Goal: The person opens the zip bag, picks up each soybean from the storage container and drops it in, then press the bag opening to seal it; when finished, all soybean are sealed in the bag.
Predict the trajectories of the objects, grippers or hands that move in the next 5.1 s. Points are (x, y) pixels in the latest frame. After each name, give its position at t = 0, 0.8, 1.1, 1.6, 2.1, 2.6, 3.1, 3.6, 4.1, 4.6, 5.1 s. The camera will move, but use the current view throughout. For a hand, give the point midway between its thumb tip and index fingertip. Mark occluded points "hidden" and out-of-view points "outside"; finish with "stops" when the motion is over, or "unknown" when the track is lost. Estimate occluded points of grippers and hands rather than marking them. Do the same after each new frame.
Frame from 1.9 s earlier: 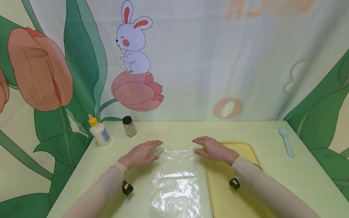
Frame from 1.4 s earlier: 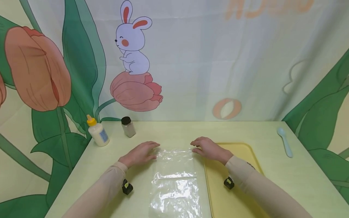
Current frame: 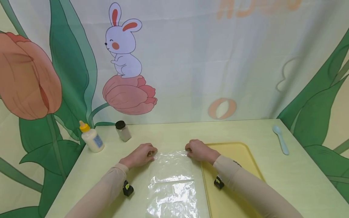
clear plastic zip bag: (172, 186) (171, 186) (171, 186) (171, 187) (173, 187) (175, 187) (176, 187) (177, 188) (178, 189) stops
left hand: (158, 152) (158, 151) (158, 152) (157, 153) (157, 153) (158, 153) (158, 152) (158, 154) (159, 154) (159, 157) (160, 159)
right hand: (186, 150) (187, 150) (188, 150) (188, 150) (189, 150) (191, 148) (192, 148) (193, 150) (195, 151) (197, 153) (199, 155)

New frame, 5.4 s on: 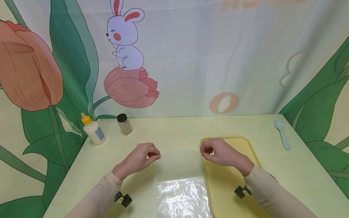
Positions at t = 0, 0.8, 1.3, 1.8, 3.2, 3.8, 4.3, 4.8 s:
left hand: (162, 154) (163, 156) (164, 156) (163, 156) (163, 156) (168, 153) (174, 153) (177, 153)
right hand: (201, 151) (194, 151) (187, 151) (184, 152) stops

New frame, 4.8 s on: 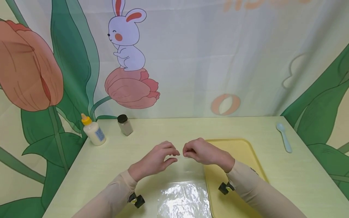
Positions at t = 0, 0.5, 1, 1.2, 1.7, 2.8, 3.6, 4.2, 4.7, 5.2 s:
left hand: (178, 154) (180, 155) (180, 157) (181, 157) (181, 161) (182, 169) (182, 173) (181, 163) (177, 155) (176, 153)

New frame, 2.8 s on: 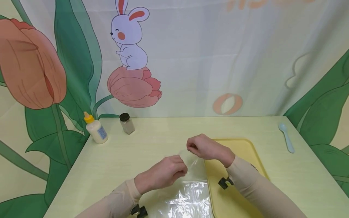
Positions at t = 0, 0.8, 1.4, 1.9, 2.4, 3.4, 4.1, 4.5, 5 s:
left hand: (183, 168) (184, 172) (183, 162) (179, 154) (178, 152) (175, 158) stops
right hand: (187, 146) (189, 146) (188, 148) (188, 149) (189, 149) (188, 150) (188, 149) (190, 146) (196, 142)

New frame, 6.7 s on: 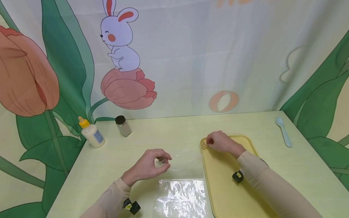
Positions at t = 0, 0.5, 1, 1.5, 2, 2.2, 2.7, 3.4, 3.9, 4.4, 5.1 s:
small yellow soybean: hidden hidden (207, 147) (207, 148) (207, 148) (207, 148) (204, 147) (199, 148) (197, 151) (194, 154) (188, 162)
right hand: (205, 142) (205, 144) (205, 144) (205, 144) (206, 144) (206, 143) (203, 141) (199, 141) (197, 143) (193, 147) (189, 151)

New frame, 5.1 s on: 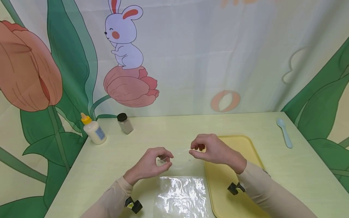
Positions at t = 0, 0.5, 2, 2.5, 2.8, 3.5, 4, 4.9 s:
right hand: (190, 149) (193, 147) (201, 140) (203, 142) (204, 143) (204, 145) (205, 145) (206, 142)

